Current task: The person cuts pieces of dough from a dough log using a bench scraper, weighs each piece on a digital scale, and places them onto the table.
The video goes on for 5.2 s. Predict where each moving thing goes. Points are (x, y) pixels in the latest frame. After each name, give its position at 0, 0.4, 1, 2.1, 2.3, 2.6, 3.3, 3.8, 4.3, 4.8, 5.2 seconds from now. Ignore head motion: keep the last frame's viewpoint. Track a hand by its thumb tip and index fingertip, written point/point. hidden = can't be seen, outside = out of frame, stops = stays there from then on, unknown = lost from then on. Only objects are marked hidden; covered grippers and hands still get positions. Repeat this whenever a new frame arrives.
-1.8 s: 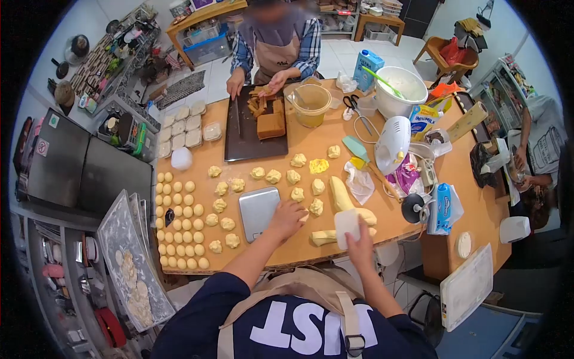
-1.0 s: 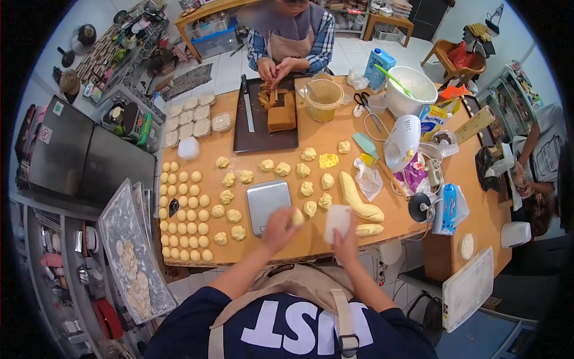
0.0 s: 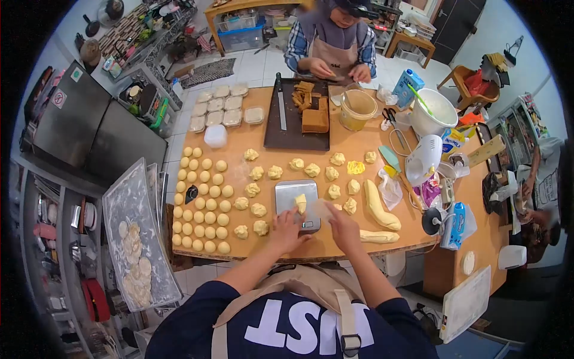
white plastic bench scraper: (321, 210) (292, 208) (385, 232) (357, 235) (356, 233) (358, 228) (368, 229) (369, 224) (386, 228) (409, 225) (408, 216)
yellow dough piece: (300, 203) (300, 203) (300, 203) (300, 203) (300, 203) (300, 203) (300, 203) (300, 203) (298, 201) (357, 202) (361, 211)
left hand: (310, 238)/(305, 214) (307, 243)/(298, 218) (347, 261)/(356, 236) (342, 266)/(351, 240) (341, 264)/(349, 240) (326, 242)/(326, 221) (294, 192)/(282, 180) (263, 185)/(252, 176) (299, 208)/(299, 192) (360, 204)/(360, 199) (362, 212)/(363, 210)
right hand: (332, 221)/(328, 202) (305, 218)/(291, 200) (386, 242)/(398, 224) (359, 246)/(364, 228) (356, 246)/(362, 228) (359, 234)/(374, 217) (366, 236)/(382, 221) (368, 233)/(382, 216) (386, 234)/(401, 220) (407, 232)/(419, 219) (410, 224)/(414, 216)

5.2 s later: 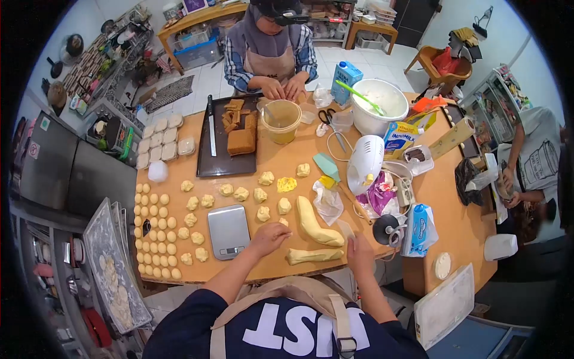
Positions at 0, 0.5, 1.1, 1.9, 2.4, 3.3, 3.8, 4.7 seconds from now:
white plastic bench scraper: (347, 232) (332, 194) (343, 194) (348, 218) (306, 254) (304, 260) (303, 257) (219, 238)
yellow dough piece: (287, 233) (266, 236) (294, 216) (311, 183) stops
crumpled clear plastic wrapper: (327, 203) (332, 190) (334, 181) (339, 196) stops
left hand: (287, 235)/(288, 233) (266, 240)/(266, 236) (296, 220)/(297, 213) (296, 205)/(291, 187) (294, 264)/(298, 252) (220, 230)/(219, 222) (207, 240)/(202, 229) (239, 264)/(226, 244)
right hand: (349, 240)/(355, 231) (339, 202)/(339, 197) (349, 201)/(353, 191) (349, 224)/(357, 211) (308, 267)/(315, 245) (302, 268)/(319, 252) (305, 264)/(317, 246) (227, 242)/(212, 230)

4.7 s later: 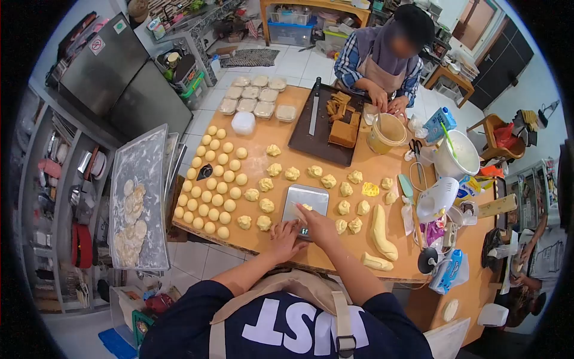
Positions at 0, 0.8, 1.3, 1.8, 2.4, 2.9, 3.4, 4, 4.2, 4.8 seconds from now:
white plastic bench scraper: (301, 214) (382, 263) (381, 260) (340, 233) (297, 213) (384, 257) (390, 271) (393, 264) (382, 258) (307, 225)
left hand: (305, 246)/(301, 222) (360, 268)/(365, 256) (362, 263)/(363, 254) (300, 221)/(296, 214) (296, 223)/(293, 220) (323, 254)/(327, 246) (364, 267)/(366, 261) (332, 247)/(326, 230) (317, 239)/(305, 224) (315, 248)/(302, 225)
right hand: (308, 221)/(300, 204) (382, 271)/(397, 257) (380, 269)/(394, 253) (343, 245)/(347, 223) (305, 226)/(298, 205) (382, 264)/(399, 253) (390, 279)/(404, 265) (396, 270)/(404, 253) (386, 265)/(391, 247) (319, 230)/(302, 217)

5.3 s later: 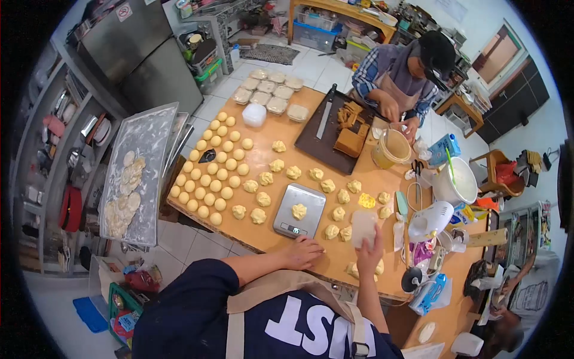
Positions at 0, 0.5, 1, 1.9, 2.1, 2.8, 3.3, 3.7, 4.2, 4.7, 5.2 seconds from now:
white plastic bench scraper: (363, 229) (383, 272) (386, 271) (371, 270) (369, 279) (363, 259) (367, 252) (379, 275) (366, 268) (367, 267) (367, 255)
yellow dough piece: (299, 211) (299, 211) (299, 211) (334, 252) stops
yellow dough piece: hidden hidden hidden hidden hidden (350, 254) (301, 207) stops
left hand: (312, 265)/(319, 256) (348, 276)/(350, 270) (344, 267)/(345, 257) (332, 262)/(339, 250) (339, 271)/(347, 253) (343, 259)/(345, 245) (300, 210)/(300, 205) (312, 207)/(309, 190) (347, 279)/(361, 268) (347, 258)/(347, 253) (300, 216)/(300, 203)
right hand: (365, 240)/(376, 225) (382, 283)/(394, 269) (389, 282)/(396, 268) (370, 281)/(383, 269) (368, 289)/(383, 273) (362, 266)/(383, 254) (364, 262)/(385, 247) (378, 285)/(393, 270) (362, 279)/(375, 262) (363, 274)/(384, 261) (362, 262)/(387, 248)

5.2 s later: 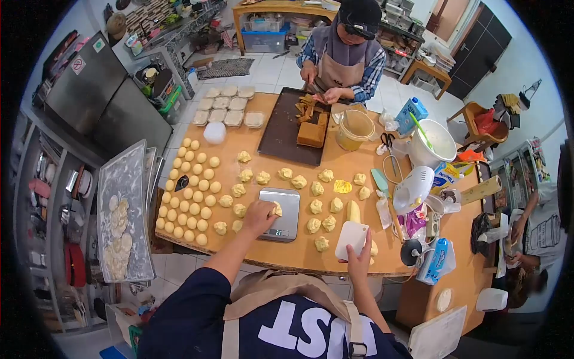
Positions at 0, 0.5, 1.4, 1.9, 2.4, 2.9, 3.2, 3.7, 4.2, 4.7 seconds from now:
white plastic bench scraper: (352, 240) (354, 245) (344, 243) (332, 240) (268, 214) (299, 231) (359, 255) (392, 282) (389, 272) (374, 260)
left hand: (277, 218)/(274, 206) (264, 199)/(253, 176) (260, 215)/(257, 199) (271, 228)/(267, 219) (269, 221)/(266, 218) (271, 239)/(266, 231) (306, 250)/(304, 244) (360, 264)/(358, 257) (324, 220)/(317, 200) (279, 217)/(279, 204)
right hand: (349, 248)/(371, 228) (351, 252)/(373, 237) (342, 251)/(362, 233) (332, 248)/(346, 230) (283, 226)/(269, 207) (307, 242)/(306, 223) (360, 264)/(373, 248) (392, 290)/(405, 275) (391, 280)/(401, 265) (376, 269)/(387, 252)

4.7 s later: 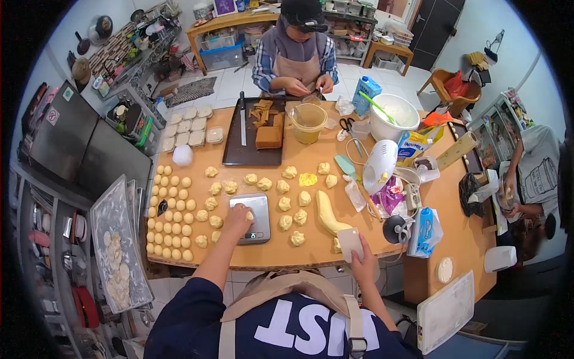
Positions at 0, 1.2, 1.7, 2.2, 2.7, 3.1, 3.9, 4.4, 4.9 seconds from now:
white plastic bench scraper: (350, 244) (356, 248) (342, 243) (367, 242) (357, 236) (348, 245) (359, 237) (318, 248) (284, 250)
yellow dough piece: (248, 215) hidden (315, 238) stops
yellow dough piece: hidden hidden hidden (319, 238) (248, 214) stops
tiny dough scrap: hidden hidden hidden hidden hidden hidden (339, 247) (284, 249) (276, 250)
left hand: (251, 220)/(249, 208) (333, 259)/(336, 238) (336, 254)/(338, 247) (317, 244)/(314, 233) (257, 225)/(245, 205) (314, 256)/(318, 239) (338, 251)/(337, 244) (285, 252)/(281, 247) (279, 255)/(275, 244)
right hand: (354, 253)/(361, 233) (360, 258)/(366, 239) (348, 257)/(349, 236) (367, 251)/(381, 232) (359, 245)/(369, 225) (359, 254)/(353, 240) (361, 244)/(367, 226) (325, 255)/(324, 236) (292, 260)/(289, 240)

